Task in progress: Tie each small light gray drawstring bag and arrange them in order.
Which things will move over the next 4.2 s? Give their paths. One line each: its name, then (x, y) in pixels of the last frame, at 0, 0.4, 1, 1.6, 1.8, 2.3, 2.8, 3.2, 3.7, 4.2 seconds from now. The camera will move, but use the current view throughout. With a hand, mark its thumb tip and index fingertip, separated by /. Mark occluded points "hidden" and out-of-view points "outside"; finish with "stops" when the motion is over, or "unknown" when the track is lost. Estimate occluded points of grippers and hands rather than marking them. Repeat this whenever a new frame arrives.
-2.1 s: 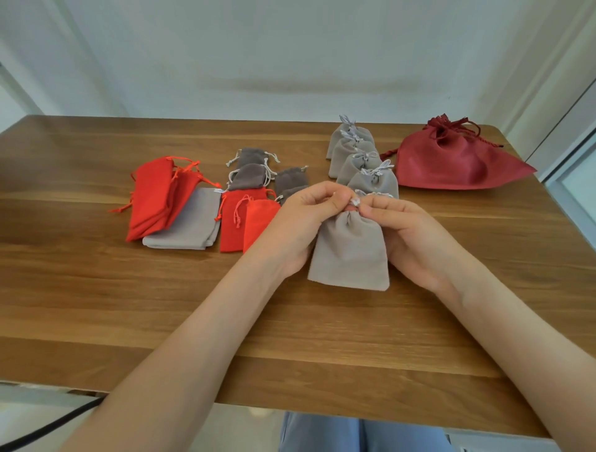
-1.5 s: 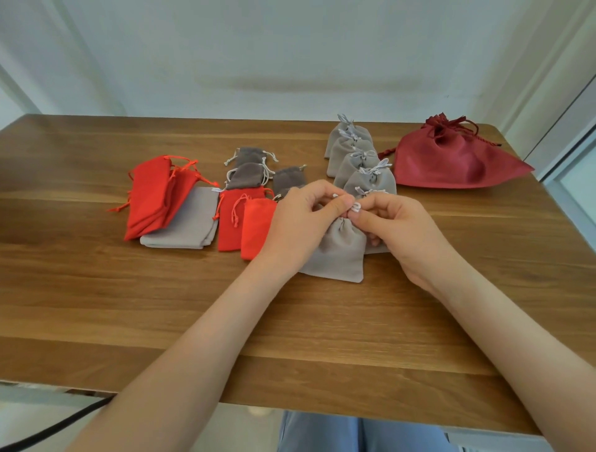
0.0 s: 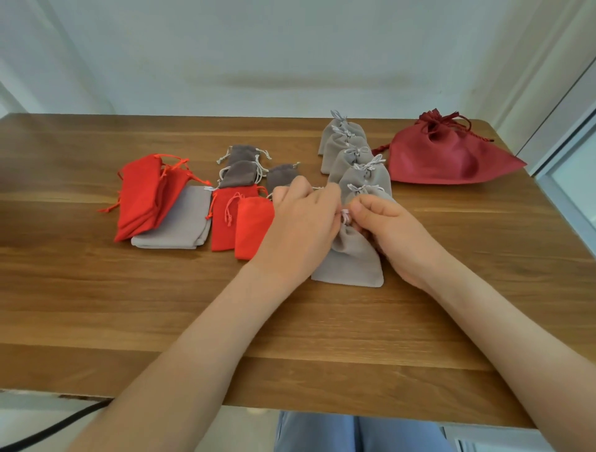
light gray drawstring bag: (350, 257) (342, 256) (341, 253) (349, 248) (350, 247) (344, 248) (365, 238) (389, 230) (390, 242) (379, 236)
left hand: (332, 211)/(327, 215) (336, 199)/(328, 215) (341, 194)/(332, 208) (339, 189)/(337, 200) (340, 191)/(338, 203) (354, 196)/(324, 176) (348, 198)/(344, 204) (340, 195)/(334, 210) (364, 213)/(349, 212) (335, 201)/(335, 192)
right hand: (347, 204)/(347, 223) (345, 209)/(333, 207) (348, 206)/(341, 211) (353, 200)/(354, 216) (353, 200)/(352, 211) (351, 206)/(346, 214) (361, 195)/(360, 203) (384, 175)/(380, 188) (372, 221)/(378, 191) (368, 213)/(372, 182)

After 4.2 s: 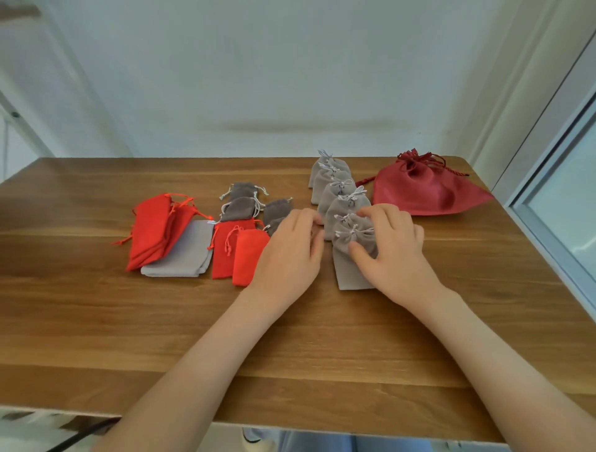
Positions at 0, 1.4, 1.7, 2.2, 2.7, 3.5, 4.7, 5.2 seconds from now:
light gray drawstring bag: (186, 252) (201, 248) (217, 220) (265, 228) (332, 245) (324, 244) (325, 254) (333, 257)
left hand: (321, 231)/(321, 223) (201, 241)/(196, 241) (204, 220)/(206, 215) (222, 196)/(231, 178) (311, 202)/(308, 226) (271, 196)/(276, 202) (310, 205)/(314, 210) (329, 215)/(339, 222)
right hand: (350, 242)/(354, 214) (228, 258)/(209, 234) (209, 220)/(201, 225) (281, 208)/(266, 203) (354, 196)/(340, 203) (370, 198)/(362, 209) (319, 218)/(318, 220) (330, 210)/(318, 207)

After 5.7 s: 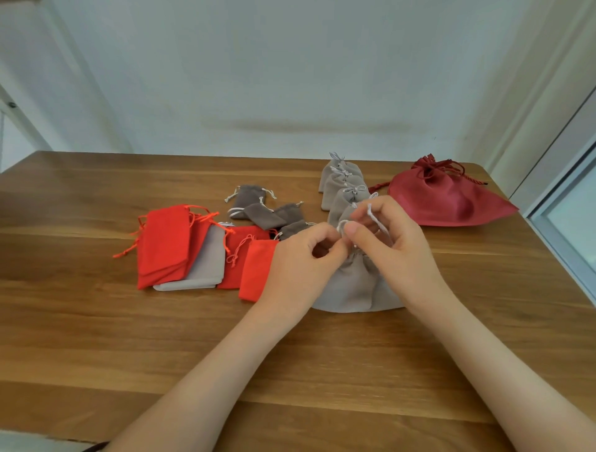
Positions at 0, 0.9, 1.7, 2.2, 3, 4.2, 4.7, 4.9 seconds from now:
light gray drawstring bag: (347, 283) (332, 264) (340, 280) (341, 286) (349, 280) (344, 296) (340, 288) (336, 287)
left hand: (348, 238)/(349, 256) (318, 217)/(337, 225) (328, 229)/(341, 228) (331, 232)/(335, 224) (337, 228)/(347, 231) (348, 239)/(356, 250) (341, 234)/(352, 234) (337, 229)/(348, 225)
right hand: (344, 224)/(348, 221) (340, 237)/(333, 235) (351, 229)/(331, 229) (339, 239)/(332, 226) (352, 226)/(343, 217) (354, 233)/(350, 234) (339, 247)/(332, 248) (338, 247)/(331, 252)

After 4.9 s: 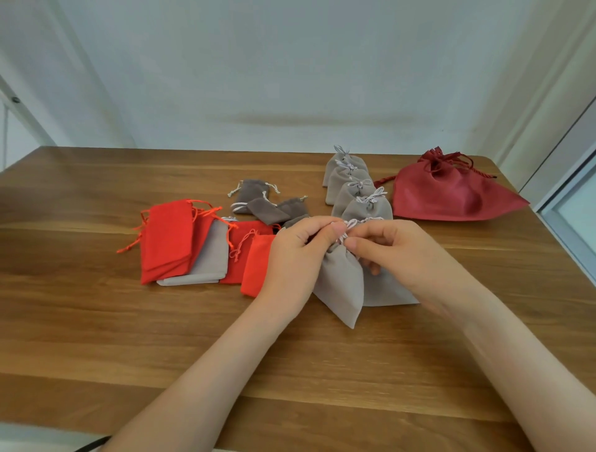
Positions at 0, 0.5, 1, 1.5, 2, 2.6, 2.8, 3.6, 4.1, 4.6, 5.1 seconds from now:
light gray drawstring bag: (340, 282) (346, 283) (355, 303) (342, 304) (332, 292) (338, 287) (337, 289) (336, 281) (347, 265) (416, 294) (414, 329)
left hand: (342, 224)/(353, 219) (346, 220)/(361, 226) (346, 251)/(348, 252) (332, 258)/(335, 257) (330, 235)/(329, 244) (345, 239)/(353, 233) (347, 236)/(359, 231) (333, 225)/(330, 231) (315, 216)/(317, 229) (363, 230)/(354, 236) (312, 242)/(315, 226)
right hand: (343, 242)/(335, 247) (343, 241)/(332, 248) (347, 245)/(337, 260) (339, 248)/(342, 265) (341, 242)/(329, 243) (351, 234)/(342, 247) (348, 236)/(345, 251) (346, 232)/(337, 242) (360, 220)/(353, 227) (377, 247)/(375, 231) (385, 262)/(377, 228)

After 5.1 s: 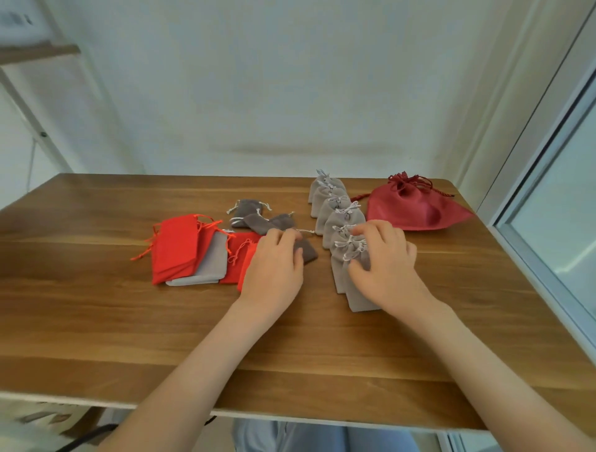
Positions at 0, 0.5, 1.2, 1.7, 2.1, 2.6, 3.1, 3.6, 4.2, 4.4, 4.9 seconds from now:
light gray drawstring bag: (361, 289) (365, 275) stops
light gray drawstring bag: hidden (213, 247) (191, 224) (263, 240) (290, 241) (316, 232) (329, 215) (314, 228) (280, 253) (278, 257) (282, 262)
light gray drawstring bag: hidden hidden hidden hidden hidden (275, 237) (265, 242) (229, 235) (177, 238) stops
small red drawstring pouch: (247, 267) (250, 268) (215, 257) (166, 252) stops
left hand: (298, 246)/(300, 233) (224, 262)/(210, 250) (190, 230)/(188, 234) (258, 236)/(266, 238) (253, 245)/(262, 215) (279, 222)/(288, 232) (246, 242)/(229, 218) (278, 244)/(279, 225) (257, 217)/(258, 239) (255, 212)/(250, 245) (232, 212)/(249, 225)
right hand: (356, 261)/(350, 233) (244, 279)/(245, 244) (225, 256)/(214, 233) (259, 220)/(250, 226) (303, 216)/(293, 212) (329, 210)/(323, 207) (348, 202)/(344, 197) (330, 210)/(323, 204) (282, 233)/(279, 230) (287, 218)/(279, 220) (310, 211)/(301, 220)

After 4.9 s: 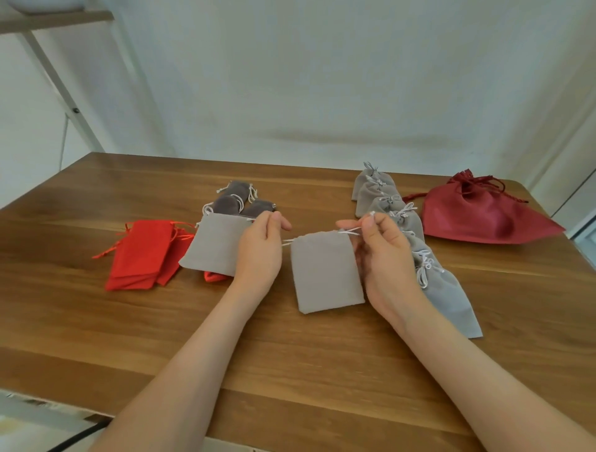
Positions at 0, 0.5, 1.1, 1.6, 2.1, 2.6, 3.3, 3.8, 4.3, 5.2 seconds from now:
light gray drawstring bag: (326, 271) (344, 281) (333, 312) (336, 296) (336, 295) (339, 299) (325, 266) (329, 279) stops
left hand: (271, 209)/(288, 224) (314, 224)/(312, 254) (325, 238)/(318, 252) (324, 237)/(326, 246) (335, 250)/(337, 265) (332, 252)/(335, 258) (316, 221)/(335, 229) (328, 235)/(335, 240) (325, 240)/(340, 254) (325, 234)/(336, 244)
right hand: (363, 214)/(352, 224) (348, 223)/(348, 217) (320, 254)/(322, 266) (333, 238)/(327, 243) (334, 241)/(325, 243) (335, 242)/(336, 248) (346, 235)/(349, 245) (353, 223)/(354, 249) (335, 250)/(326, 249) (333, 243)/(330, 235)

